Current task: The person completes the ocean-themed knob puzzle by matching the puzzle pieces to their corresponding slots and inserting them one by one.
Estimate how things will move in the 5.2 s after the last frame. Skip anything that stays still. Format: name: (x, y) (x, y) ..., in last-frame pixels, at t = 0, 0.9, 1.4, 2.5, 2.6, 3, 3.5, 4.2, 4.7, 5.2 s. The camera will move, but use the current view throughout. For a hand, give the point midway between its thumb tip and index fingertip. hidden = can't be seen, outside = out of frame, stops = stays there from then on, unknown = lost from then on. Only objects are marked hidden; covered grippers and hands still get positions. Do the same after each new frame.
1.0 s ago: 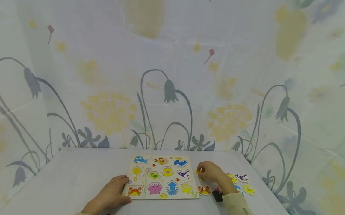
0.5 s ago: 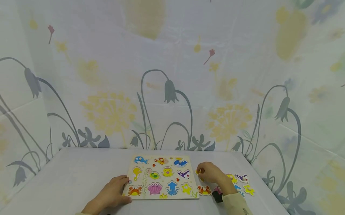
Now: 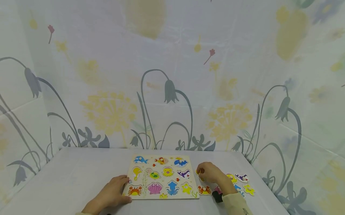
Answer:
yellow seahorse puzzle piece: (201, 175) (201, 175) (201, 175) (192, 175) (189, 175) (176, 175) (157, 173) (141, 174) (137, 174) (135, 174)
right hand: (199, 174) (199, 174) (200, 174) (190, 173) (188, 173) (175, 173) (157, 173) (142, 172) (137, 172) (136, 172)

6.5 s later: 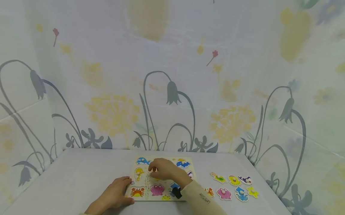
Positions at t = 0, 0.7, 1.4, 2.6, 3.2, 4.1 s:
right hand: (152, 173) (175, 174) (196, 171) (219, 175) stops

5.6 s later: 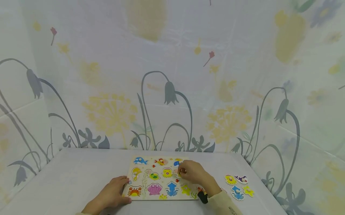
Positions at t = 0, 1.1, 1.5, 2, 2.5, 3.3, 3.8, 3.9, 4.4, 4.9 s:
green turtle puzzle piece: (181, 176) (154, 176) stops
right hand: (181, 173) (156, 173) (153, 174) (153, 175) (153, 174) (163, 173) (181, 173) (185, 174) (199, 175) (210, 171)

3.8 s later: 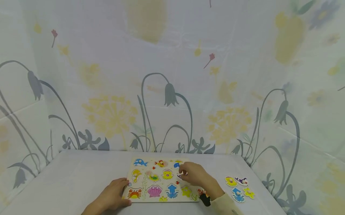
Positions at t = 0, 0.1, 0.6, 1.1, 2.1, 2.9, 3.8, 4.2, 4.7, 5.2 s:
round yellow fish puzzle piece: (231, 182) (231, 182) (231, 182) hidden hidden (229, 180) (228, 180) (224, 179) (214, 179) (206, 178)
right hand: (182, 175) (185, 176) (200, 176) (210, 173) (225, 177) (230, 180) (230, 179) (225, 177) (215, 177) (206, 177)

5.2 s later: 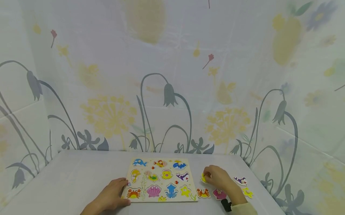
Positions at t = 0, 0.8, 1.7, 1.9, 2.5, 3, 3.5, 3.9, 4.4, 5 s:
round yellow fish puzzle piece: (205, 178) (181, 175) (168, 175) stops
right hand: (205, 177) (181, 174) (169, 173) (168, 173) (167, 173) (166, 174) (167, 173) (171, 172) (182, 173) (206, 173)

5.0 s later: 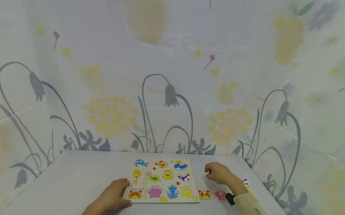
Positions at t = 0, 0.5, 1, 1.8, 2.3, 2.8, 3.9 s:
purple whale puzzle piece: (245, 182) hidden hidden (242, 181) (242, 181) (242, 181) (209, 174)
right hand: (207, 174) (222, 175) (233, 176) (241, 182) (243, 183) (243, 183) (211, 174)

